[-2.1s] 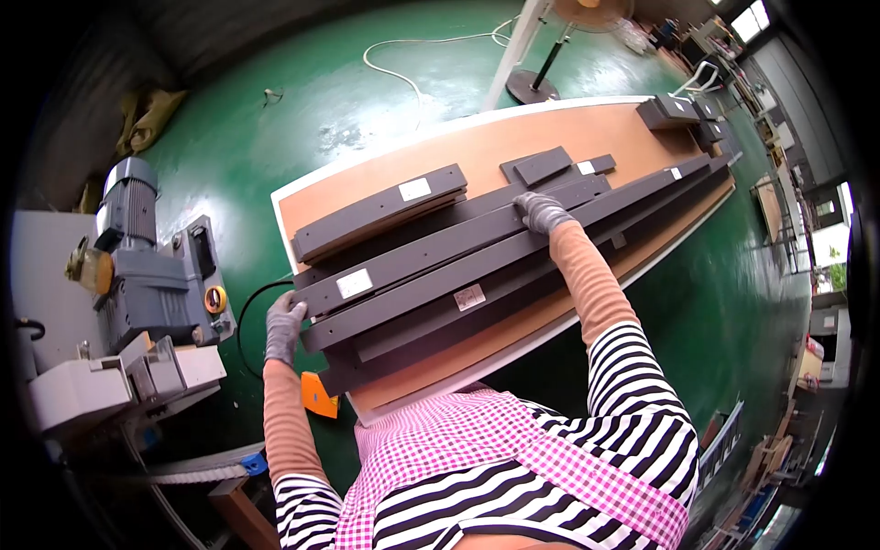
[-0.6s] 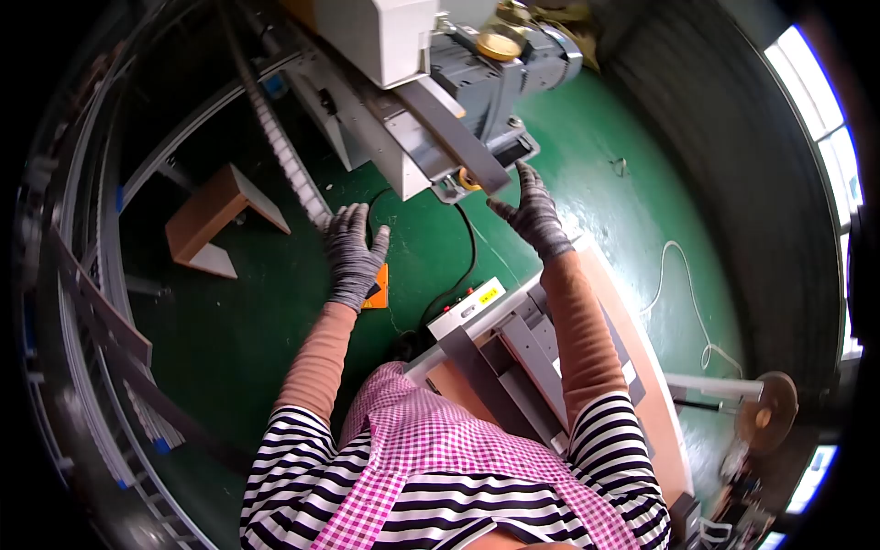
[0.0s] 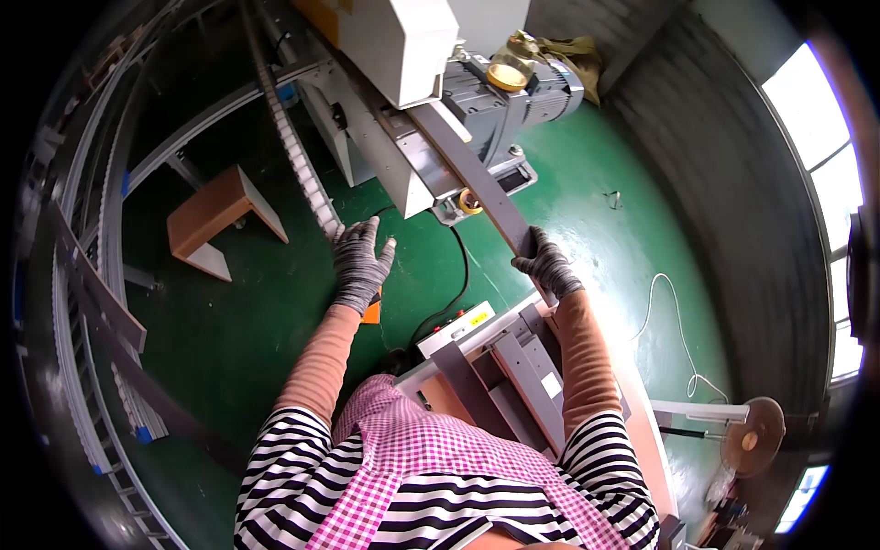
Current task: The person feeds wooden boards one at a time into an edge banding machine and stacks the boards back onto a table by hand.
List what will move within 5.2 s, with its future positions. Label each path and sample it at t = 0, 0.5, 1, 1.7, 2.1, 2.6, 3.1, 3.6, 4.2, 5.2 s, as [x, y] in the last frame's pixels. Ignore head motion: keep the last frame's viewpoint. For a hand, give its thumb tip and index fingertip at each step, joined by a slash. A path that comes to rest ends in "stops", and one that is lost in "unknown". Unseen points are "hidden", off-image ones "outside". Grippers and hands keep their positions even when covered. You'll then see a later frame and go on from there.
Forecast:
long dark gray board with white label: [465, 165] [495, 205] [564, 361] [565, 401] [555, 396] [557, 393] [558, 416] [554, 401] stops
left hand: [391, 242]/[374, 218] [440, 257]/[429, 225] [505, 234]/[501, 231] [529, 307]/[525, 305] [483, 254]/[490, 257] [515, 289]/[518, 282] [523, 328]/[518, 320] [408, 248]/[413, 232] [374, 239]/[370, 228] [373, 238]/[369, 230]
right hand: [514, 264]/[532, 228] [568, 352]/[584, 314] [620, 492]/[629, 473] [599, 451]/[615, 437] [576, 431]/[591, 418] [591, 442]/[599, 437] [588, 451]/[598, 449] [576, 430]/[592, 424] [566, 359]/[582, 346] [489, 229]/[511, 200]

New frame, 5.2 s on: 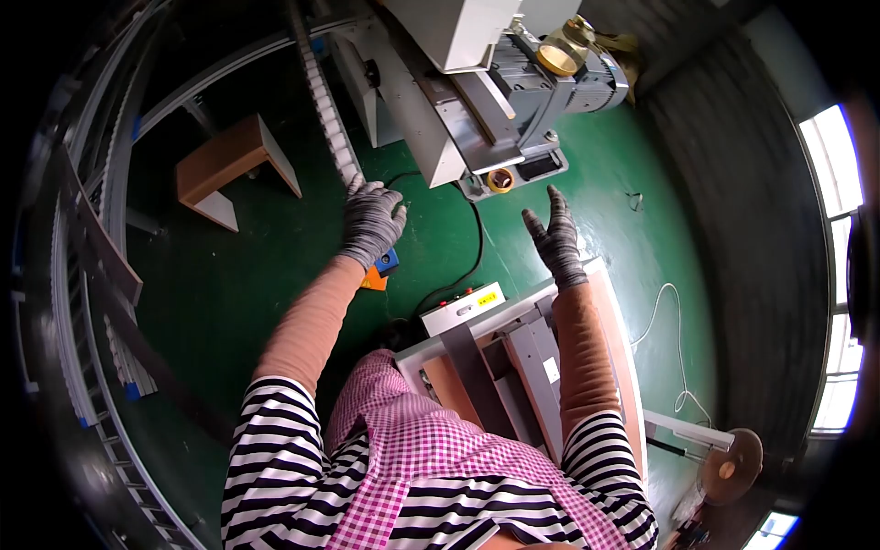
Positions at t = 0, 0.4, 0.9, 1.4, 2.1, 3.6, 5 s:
long dark gray board with white label: [480, 106] [484, 113] [499, 132] [555, 317] [564, 396] [549, 419] [549, 419]
left hand: [401, 206]/[396, 197] [400, 207]/[396, 196] [402, 208]/[398, 199] [447, 163]/[426, 142] [518, 241]/[522, 228] [416, 207]/[413, 185] [429, 220]/[418, 210]
right hand: [524, 215]/[552, 188] [496, 162]/[530, 136] [540, 246]/[566, 208] [589, 458]/[611, 424] [592, 478]/[602, 459] [594, 407]/[605, 403] [537, 271]/[561, 243]

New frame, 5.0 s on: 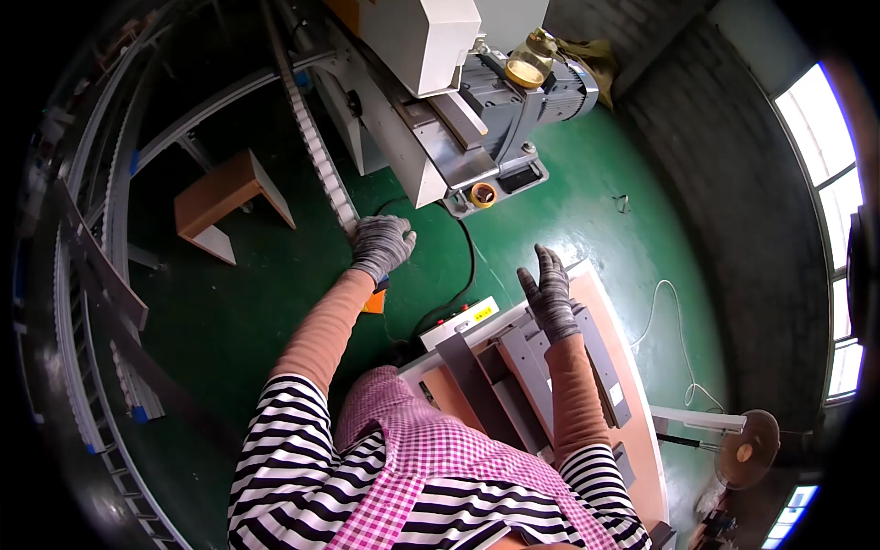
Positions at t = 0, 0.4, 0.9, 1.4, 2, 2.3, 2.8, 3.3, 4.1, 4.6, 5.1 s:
narrow dark gray board with white label: [458, 118] [458, 118] [469, 141] [521, 185] [584, 355] [611, 387] [591, 361] [589, 353] [563, 376] [559, 376] [550, 385]
left hand: [413, 235]/[403, 227] [411, 235]/[402, 227] [412, 234]/[402, 227] [413, 233]/[406, 212] [493, 201]/[497, 208] [500, 189]/[510, 199] [532, 208]/[540, 219] [548, 211]/[550, 222] [511, 202]/[517, 211] [544, 271]/[539, 270] [517, 254]/[505, 262]
right hand: [520, 273]/[540, 245] [505, 214]/[533, 184] [516, 236]/[536, 205] [560, 321]/[578, 289] [619, 490]/[628, 472] [632, 464]/[638, 451] [605, 436]/[610, 427] [612, 423]/[611, 426] [617, 465]/[628, 462] [616, 465]/[620, 456] [596, 439]/[604, 432]

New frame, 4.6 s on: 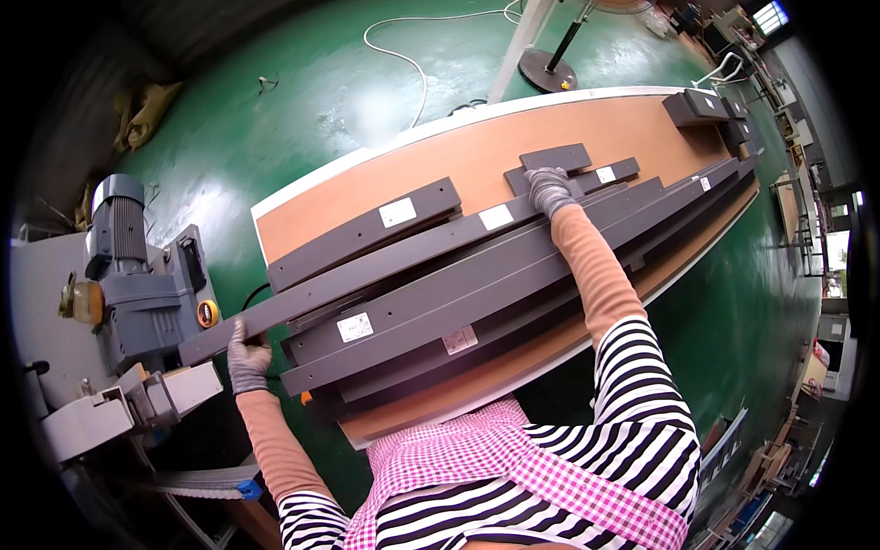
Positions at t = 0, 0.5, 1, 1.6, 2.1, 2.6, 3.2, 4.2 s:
narrow dark gray board with white label: [378, 267] [405, 258] [432, 251] [428, 247] [428, 247] [428, 247] [428, 247] hidden
narrow dark gray board with white label: hidden hidden [160, 382] [160, 382] [160, 382] [160, 382] [193, 341] [375, 268]
short dark gray wooden block: [555, 159] [555, 159] [555, 159] [547, 168] [526, 175] [530, 163] stops
left hand: [234, 318]/[238, 318] [235, 322]/[245, 332] [259, 330]/[253, 326] [410, 249]/[402, 225] [507, 178]/[501, 178] [432, 333]/[436, 320] [282, 311]/[273, 301] [237, 319]/[242, 307]
right hand: [536, 193]/[528, 179] [477, 230]/[471, 213] [505, 183]/[507, 172] [547, 146]/[573, 137] [537, 156]/[560, 143] [510, 152]/[525, 121] [252, 301]/[234, 267] [491, 233]/[482, 213]

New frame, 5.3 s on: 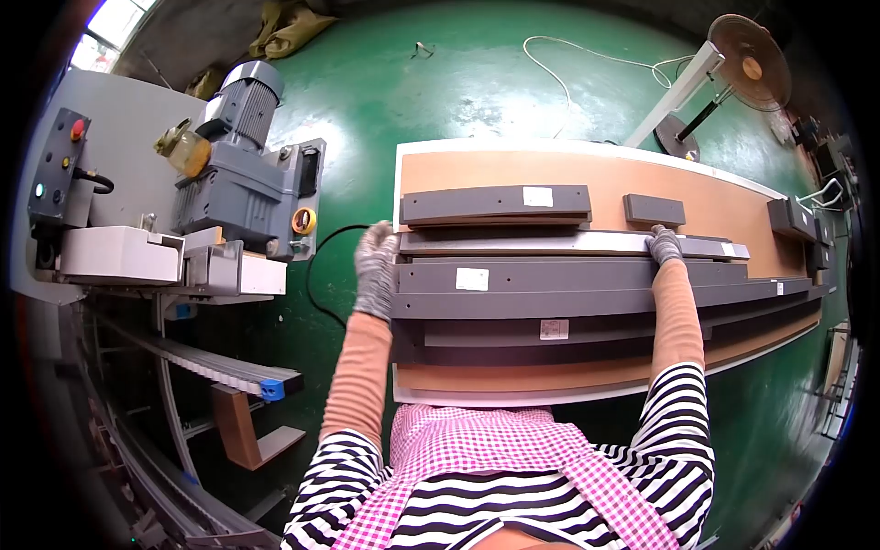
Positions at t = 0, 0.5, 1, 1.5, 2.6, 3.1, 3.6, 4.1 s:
narrow dark gray board with white label: [564, 243] [552, 236] [521, 237] [438, 278] [438, 278] hidden hidden hidden
narrow dark gray board with white label: hidden hidden hidden [167, 274] [201, 279] [449, 241] [546, 255] [596, 249]
left hand: [395, 234]/[389, 222] [418, 247]/[406, 242] [411, 246]/[399, 238] [242, 268]/[224, 256] [256, 263]/[226, 226] [317, 257]/[307, 233] [449, 271]/[435, 234] [541, 262]/[543, 230]
right hand: [650, 238]/[655, 229] [618, 246]/[633, 224] [612, 248]/[626, 227] [450, 260]/[449, 242] [403, 223]/[401, 232] [652, 234]/[646, 238] [534, 248]/[547, 224] [598, 245]/[610, 233]

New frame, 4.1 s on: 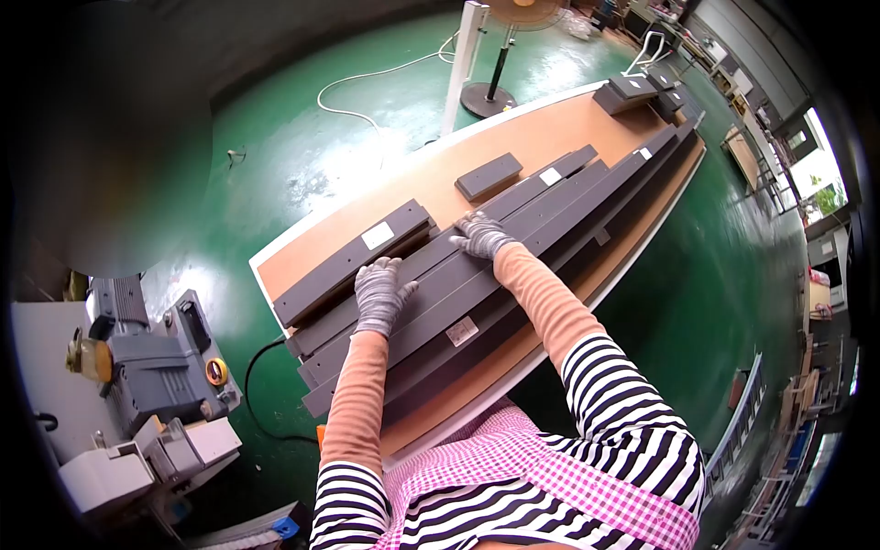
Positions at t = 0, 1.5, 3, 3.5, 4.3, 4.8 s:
narrow dark gray board with white label: [440, 249] [280, 515] stops
left hand: [412, 286]/[396, 261] [242, 516]/[227, 518] [243, 511]/[238, 513] stops
right hand: [452, 240]/[458, 222] [375, 316]/[377, 297] unknown

